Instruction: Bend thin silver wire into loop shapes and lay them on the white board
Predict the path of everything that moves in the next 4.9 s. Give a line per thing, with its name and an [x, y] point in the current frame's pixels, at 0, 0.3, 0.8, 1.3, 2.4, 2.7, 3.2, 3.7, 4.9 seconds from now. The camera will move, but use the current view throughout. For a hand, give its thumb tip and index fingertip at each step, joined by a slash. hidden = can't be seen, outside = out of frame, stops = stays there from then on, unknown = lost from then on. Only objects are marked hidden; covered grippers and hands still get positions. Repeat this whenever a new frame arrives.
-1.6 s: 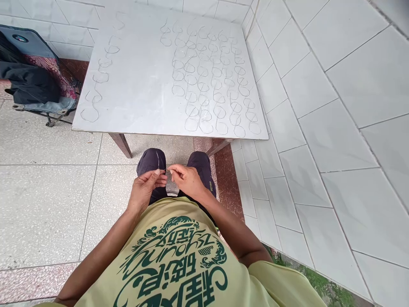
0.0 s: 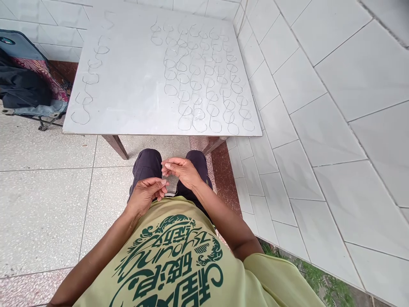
thin silver wire loop: [164, 177] [165, 178] [158, 168] [158, 167] [156, 167] [149, 162] [142, 162] [147, 167] [150, 56]
left hand: [167, 182]/[169, 184] [167, 182]/[169, 184] [157, 171]/[160, 174] [155, 172]/[159, 174] [153, 173]/[155, 174] [142, 160]/[143, 164] [137, 165]/[139, 170] [142, 169]/[144, 174] [148, 54]/[146, 51]
right hand: [166, 166]/[162, 165] [164, 165]/[160, 164] [166, 173]/[166, 179] [165, 168]/[167, 175] [165, 167]/[164, 175] [167, 170]/[169, 178] [148, 141]/[151, 148] [150, 139]/[151, 151] [193, 153]/[188, 153]

